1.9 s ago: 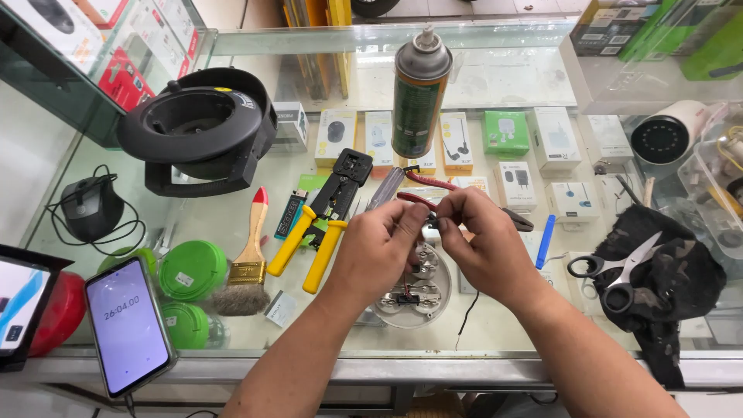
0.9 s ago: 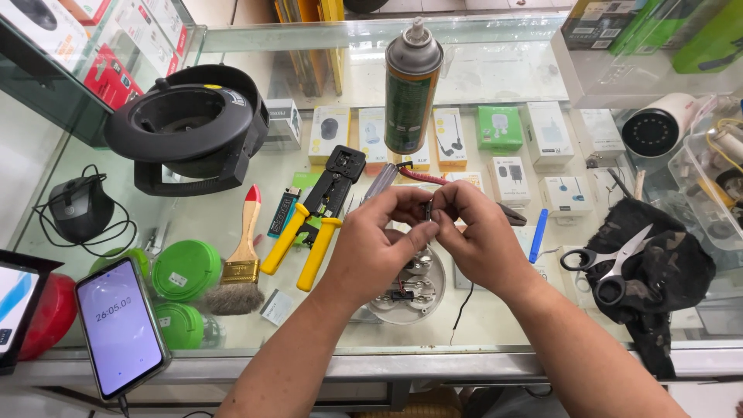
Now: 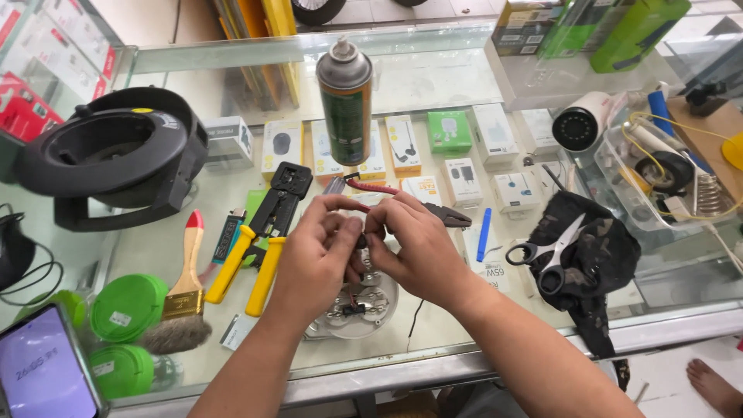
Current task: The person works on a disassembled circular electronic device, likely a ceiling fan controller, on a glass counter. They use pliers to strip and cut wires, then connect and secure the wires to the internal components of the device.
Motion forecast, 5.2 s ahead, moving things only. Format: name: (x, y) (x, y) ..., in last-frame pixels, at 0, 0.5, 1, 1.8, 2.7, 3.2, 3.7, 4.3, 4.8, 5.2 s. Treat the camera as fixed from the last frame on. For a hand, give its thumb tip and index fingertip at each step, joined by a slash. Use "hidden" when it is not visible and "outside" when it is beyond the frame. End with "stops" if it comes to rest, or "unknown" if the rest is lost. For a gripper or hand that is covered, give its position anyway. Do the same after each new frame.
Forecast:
left hand: (354, 219)/(361, 213) (361, 226)/(352, 194) (354, 211)/(362, 234) (351, 217)/(361, 210) (346, 214)/(349, 258) (307, 253)/(317, 247) (325, 258)/(329, 253) (331, 256)/(334, 258) (341, 252)/(341, 256) (331, 261)/(335, 252)
right hand: (368, 233)/(368, 233) (373, 226)/(373, 223) (368, 233)/(369, 231) (374, 225)/(373, 226) (375, 228)/(372, 228) (384, 239)/(383, 239) (360, 265)/(358, 256) (361, 259)/(356, 254) (358, 264)/(355, 257) (358, 259)/(358, 250)

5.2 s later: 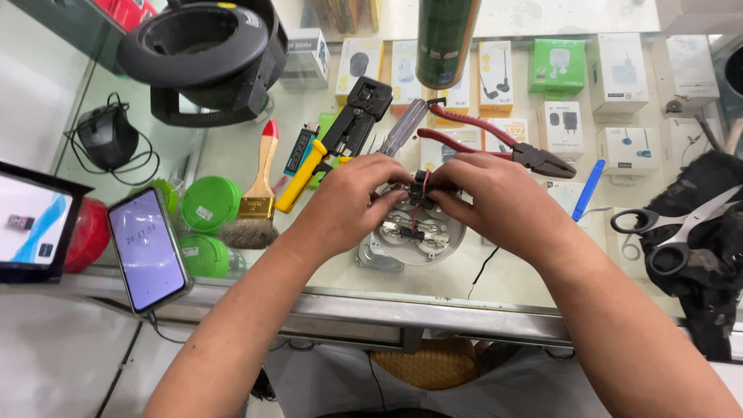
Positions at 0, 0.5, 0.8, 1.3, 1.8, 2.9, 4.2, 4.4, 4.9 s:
short black wire: (483, 266) (483, 266) (483, 266) (483, 266) (483, 266) (483, 266) (483, 266) (483, 266) (494, 232)
left hand: (405, 190)/(412, 181) (403, 183)/(410, 182) (404, 184)/(412, 184) (411, 188)/(407, 188) (395, 189)/(409, 188) (400, 187)/(409, 190) (382, 182)/(391, 177) stops
right hand: (434, 194)/(436, 184) (437, 190)/(437, 186) (440, 191)/(436, 185) (448, 191)/(432, 182) (442, 190)/(436, 185) (435, 189)/(432, 188) (516, 228)/(496, 214) (481, 259)/(485, 238) (508, 248)/(506, 234)

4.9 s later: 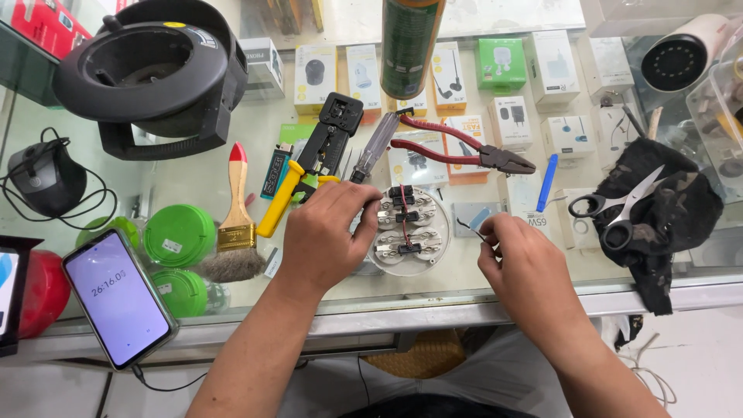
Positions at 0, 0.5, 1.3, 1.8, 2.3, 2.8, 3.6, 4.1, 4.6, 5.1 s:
short black wire: (475, 232) (430, 243) (417, 266) (450, 267) (480, 269) (505, 270) (430, 326) (465, 309) (481, 283) (483, 304)
left hand: (377, 201)/(380, 197) (416, 257)/(416, 237) (411, 270)/(408, 265) (459, 368)/(425, 378) (390, 397)/(348, 392) (316, 291)/(340, 247) (434, 307)/(439, 306) (442, 343)/(434, 326) (429, 321)/(448, 321) (479, 327)/(458, 350)
right hand: (490, 246)/(486, 234) (459, 252)/(444, 235) (437, 279)/(424, 277) (450, 378)/(472, 385) (577, 376)/(565, 396) (528, 283)/(506, 284) (437, 336)/(433, 341) (464, 318)/(472, 321) (492, 271)/(495, 276) (500, 289)/(508, 294)

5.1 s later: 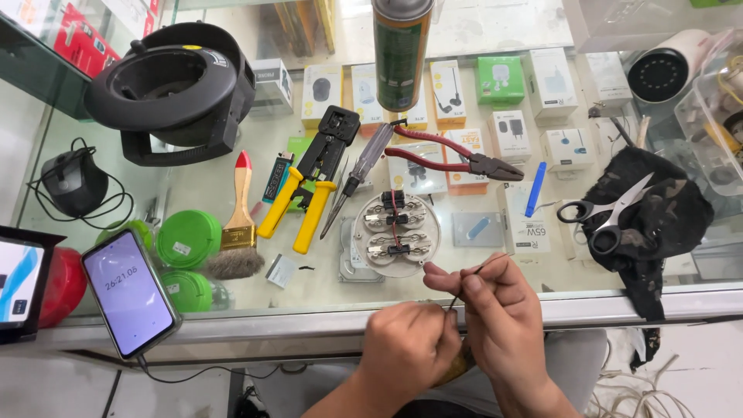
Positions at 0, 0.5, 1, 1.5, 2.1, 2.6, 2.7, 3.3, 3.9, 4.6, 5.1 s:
short black wire: (460, 293) (457, 302) (344, 237) (366, 235) (379, 220) (397, 221) (400, 222) (379, 186) (377, 193) (348, 187) (338, 203)
left hand: (453, 313)/(434, 336) (426, 327)/(420, 318) (353, 268)/(358, 261) (366, 260)/(370, 253) (375, 237)/(382, 227) (398, 240)/(398, 216) (400, 240)/(400, 216) (377, 221)/(375, 193) (377, 225)/(371, 193) (350, 227)/(346, 202) (327, 247)/(327, 239)
right hand: (474, 277)/(482, 282) (463, 289)/(472, 301) (443, 248)/(432, 228) (415, 255)/(401, 246) (427, 184)/(417, 172) (423, 182)/(411, 178) (421, 183)/(408, 181) (415, 196)/(408, 195) (417, 200)/(408, 194) (444, 162)/(433, 159) (436, 206)/(423, 200)

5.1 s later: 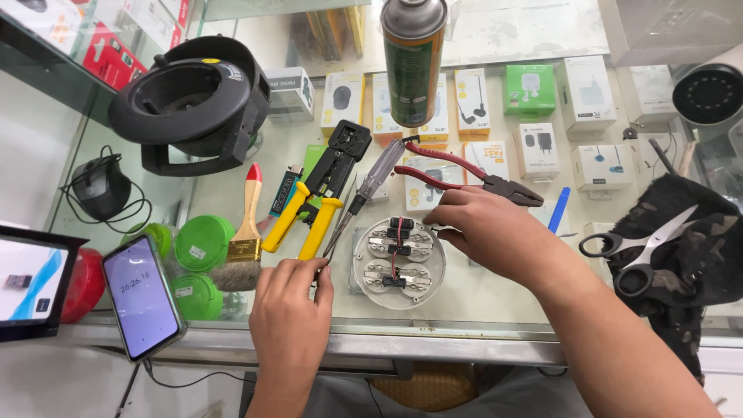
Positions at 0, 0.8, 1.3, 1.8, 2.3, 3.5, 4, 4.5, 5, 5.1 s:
round white socket base with metal contacts and red wire: (398, 262) (397, 265) (399, 268) (401, 270) (398, 272) (395, 273) (395, 276) stops
left hand: (325, 272)/(325, 265) (391, 213)/(402, 209) (391, 232)/(389, 220) (396, 243)/(381, 236) (387, 238)/(387, 236) (377, 240)/(380, 240) (375, 241)/(379, 242) (374, 241)/(379, 243) (364, 211)/(370, 221) (363, 208)/(368, 218)
right hand: (440, 234)/(428, 227) (421, 227)/(418, 224) (417, 235)/(411, 221) (412, 241)/(405, 230) (409, 240)/(401, 236) (410, 245)/(394, 230) (407, 244)/(399, 244) (410, 245)/(400, 252) (404, 243)/(402, 246) (403, 242)/(400, 245)

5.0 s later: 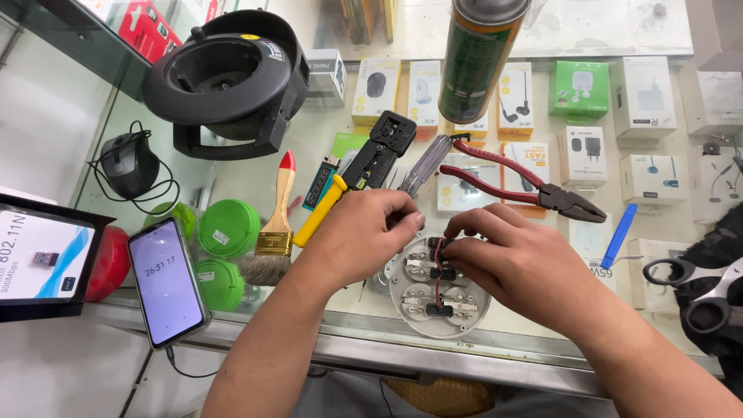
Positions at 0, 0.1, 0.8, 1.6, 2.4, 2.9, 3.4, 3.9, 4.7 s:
round white socket base with metal contacts and red wire: (440, 290) (440, 291) (440, 290) (433, 299) (435, 286) (446, 275) (444, 276) (444, 273) (446, 301)
red-handled pliers: (532, 192) (532, 192) (532, 192) (532, 192) (532, 192) (532, 192) (531, 190) (530, 158) (522, 221)
left hand: (415, 215)/(418, 226) (414, 211)/(416, 222) (433, 238)/(439, 235) (422, 259)/(425, 249) (417, 244)/(411, 249) (420, 238)/(421, 238) (423, 244)/(414, 244) (422, 246)/(412, 245) (445, 212)/(467, 218)
right hand: (455, 253)/(453, 256) (455, 252)/(452, 256) (459, 250)/(452, 240) (450, 259)/(449, 250) (458, 248)/(455, 237) (461, 234)/(463, 227) (537, 188)/(514, 176) (495, 198)/(499, 141) (643, 319)/(680, 221)

